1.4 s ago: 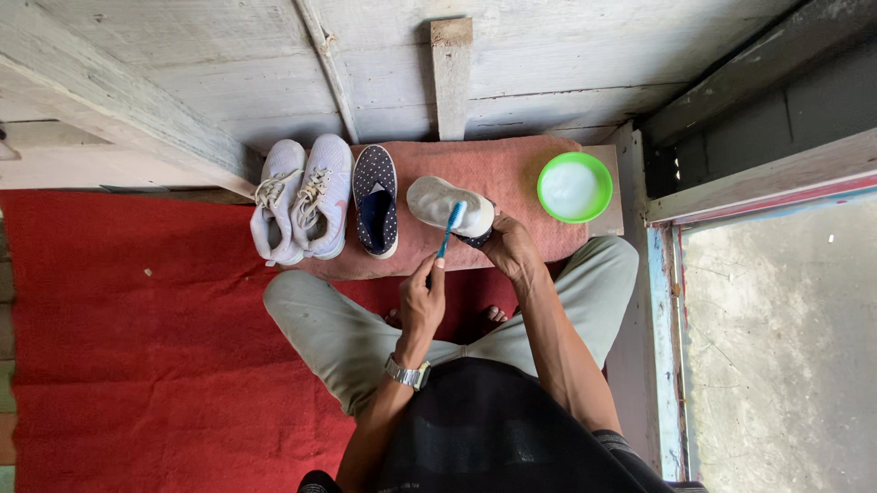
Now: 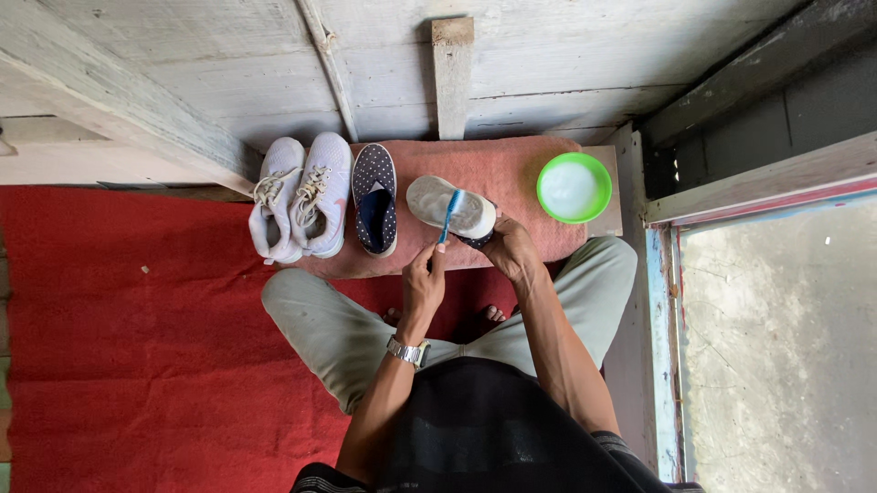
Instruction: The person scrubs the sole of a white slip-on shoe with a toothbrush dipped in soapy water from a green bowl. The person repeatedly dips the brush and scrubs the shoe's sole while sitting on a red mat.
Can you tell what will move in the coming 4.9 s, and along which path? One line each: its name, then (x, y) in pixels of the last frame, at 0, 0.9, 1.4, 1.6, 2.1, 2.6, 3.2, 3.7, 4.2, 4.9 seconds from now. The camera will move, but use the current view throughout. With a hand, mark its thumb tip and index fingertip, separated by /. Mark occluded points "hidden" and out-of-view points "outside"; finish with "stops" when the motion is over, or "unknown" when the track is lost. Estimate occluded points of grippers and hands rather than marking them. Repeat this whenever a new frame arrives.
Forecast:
blue toothbrush: (447, 223) (434, 216) (430, 223) (431, 230) (424, 228) (423, 221) (425, 224) (414, 210) (415, 209) (424, 226)
left hand: (439, 245)/(447, 240) (431, 243)/(435, 238) (425, 243)/(430, 237) (430, 250)/(432, 243) (422, 249)/(423, 243) (418, 243)/(420, 236) (423, 241)/(429, 235) (412, 230)/(414, 226) (412, 225)/(413, 222) (417, 242)/(421, 234)

